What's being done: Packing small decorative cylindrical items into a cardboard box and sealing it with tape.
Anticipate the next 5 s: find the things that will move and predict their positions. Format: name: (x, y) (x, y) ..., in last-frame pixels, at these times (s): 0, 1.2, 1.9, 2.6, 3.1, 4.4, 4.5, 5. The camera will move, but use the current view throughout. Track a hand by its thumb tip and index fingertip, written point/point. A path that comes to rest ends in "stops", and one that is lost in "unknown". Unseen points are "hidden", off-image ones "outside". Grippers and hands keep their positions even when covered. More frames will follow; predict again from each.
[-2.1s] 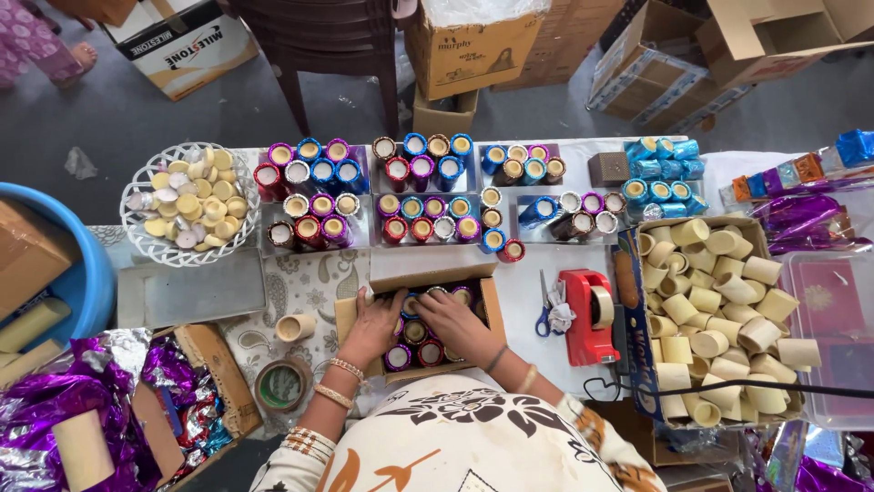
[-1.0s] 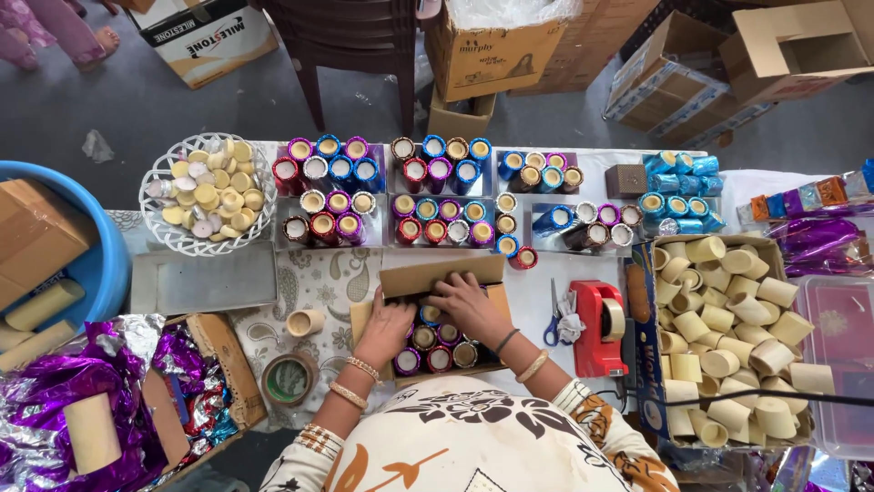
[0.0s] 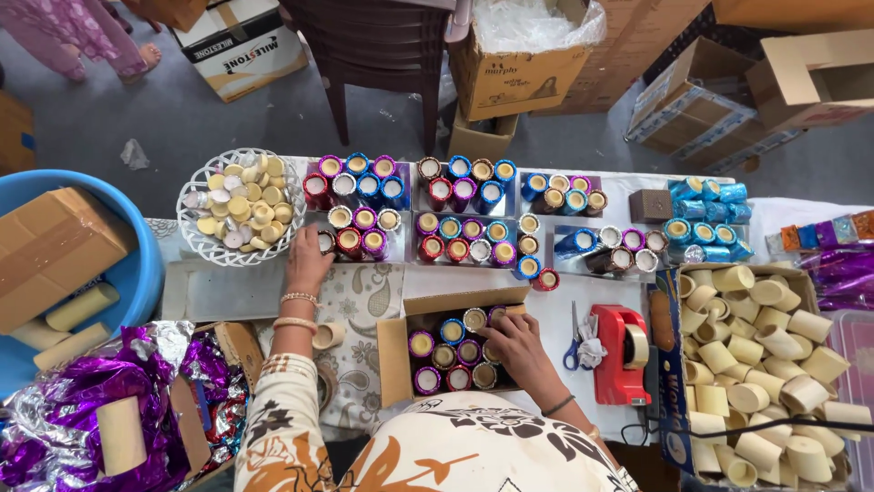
dark brown foil-wrapped tube: (324, 242) (418, 327) (416, 316) (422, 324) (426, 327) (430, 332) (429, 334) (437, 334)
left hand: (331, 255)/(315, 228) (424, 344)/(418, 307) (425, 332)/(413, 304) (430, 340)/(422, 306) (431, 346)/(427, 310) (431, 348)/(424, 323) stops
right hand: (493, 348)/(482, 330) (433, 366)/(433, 337) (437, 373)/(428, 343) (444, 354)/(440, 341) (445, 367)/(435, 340) (447, 353)/(440, 334) (447, 339)/(444, 318) (439, 337)/(442, 314)

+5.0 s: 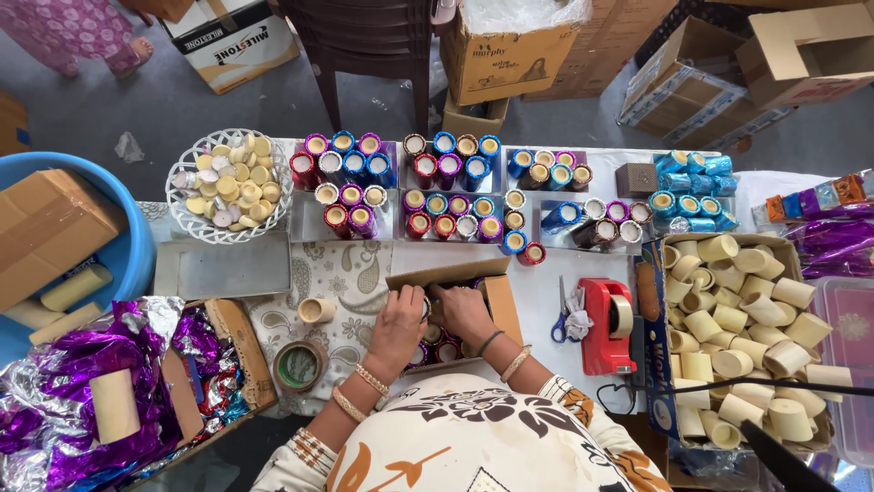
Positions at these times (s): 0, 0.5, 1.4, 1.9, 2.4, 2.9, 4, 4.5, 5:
dark brown foil-wrapped tube: (425, 307) (422, 298) (416, 300) (430, 301) (442, 303) (452, 283) (441, 279) (439, 294) (429, 286)
left hand: (422, 323)/(419, 294) (421, 318)/(420, 292) (390, 327)/(383, 314) (382, 309)/(377, 290) (413, 320)/(406, 282) (427, 305)/(419, 265) (412, 309)/(413, 301) (389, 317)/(389, 288) (387, 318)/(387, 288)
right hand: (429, 313)/(433, 290) (434, 309)/(436, 290) (412, 317)/(408, 287) (432, 316)/(420, 285) (460, 324)/(463, 276) (462, 306)/(465, 268) (446, 292)/(453, 258) (438, 313)/(432, 276) (433, 306)/(419, 273)

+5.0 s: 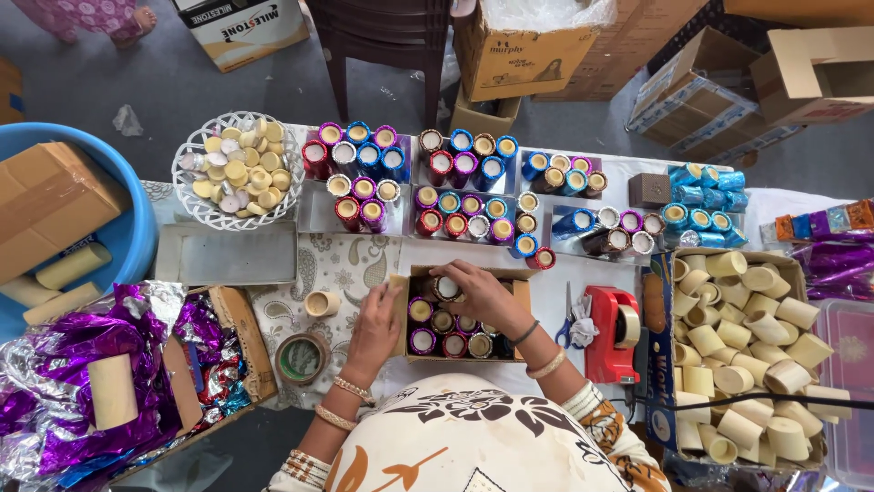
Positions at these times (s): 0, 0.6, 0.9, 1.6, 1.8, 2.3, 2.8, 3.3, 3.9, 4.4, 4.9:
dark brown foil-wrapped tube: (442, 287) (379, 299) (297, 233) (310, 207) stops
left hand: (396, 315)/(397, 286) (394, 312)/(363, 267) (314, 241)/(276, 197) (321, 219)/(308, 174) (364, 299)/(358, 263) (432, 356)/(425, 310) (398, 339)/(393, 318) (434, 342)/(433, 328) (422, 395)/(434, 338) (420, 337)/(418, 330) (422, 321)/(400, 281)
right hand: (444, 308)/(433, 273) (412, 334)/(416, 277) (507, 312)/(523, 285) (503, 343)/(508, 320) (500, 361)/(504, 325) (497, 326)/(529, 270) (504, 299)/(523, 274) (487, 385)/(487, 370) (507, 355)/(499, 344) (507, 356)/(511, 322) (501, 302)/(514, 267)

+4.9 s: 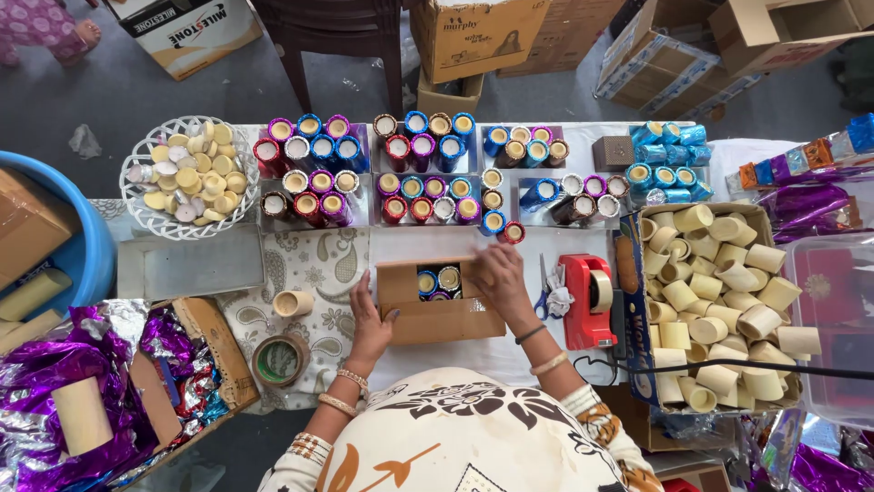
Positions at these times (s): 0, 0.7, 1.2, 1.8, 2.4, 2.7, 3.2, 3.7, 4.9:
brown packing tape roll: (280, 359) (280, 359) (280, 359) (271, 357) (401, 295) (422, 264) (428, 254) (416, 259) (408, 266)
left hand: (398, 310)/(370, 273) (387, 313)/(403, 283) (385, 308)/(393, 298) (307, 359)/(290, 345) (402, 322)/(394, 297) (425, 287)/(415, 266) (423, 283)/(419, 266) (423, 286)/(421, 273) (425, 292)/(425, 279)
right hand: (475, 282)/(483, 246) (467, 308)/(453, 288) (431, 315)/(422, 291) (424, 309)/(419, 293) (430, 298)/(431, 278) (434, 294)/(443, 271) (436, 282)/(442, 275) (434, 283)/(438, 260) (431, 280)/(439, 266)

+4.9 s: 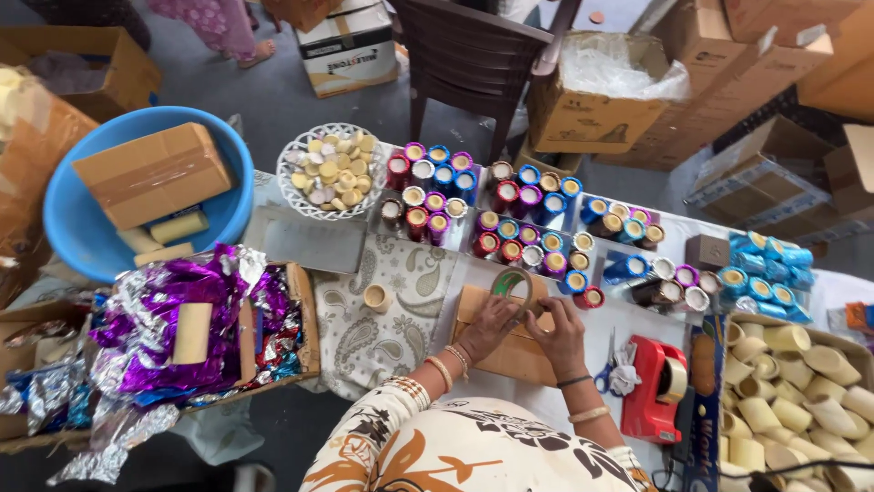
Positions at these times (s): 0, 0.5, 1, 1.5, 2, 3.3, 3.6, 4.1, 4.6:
brown packing tape roll: (518, 291) (528, 292) (526, 286) (527, 285) (541, 294) (538, 305) stops
right hand: (529, 312)/(542, 300) (541, 304)/(549, 298) (528, 320)/(534, 309) (528, 324)/(529, 308) (548, 304)/(559, 282) (545, 314)/(558, 306) stops

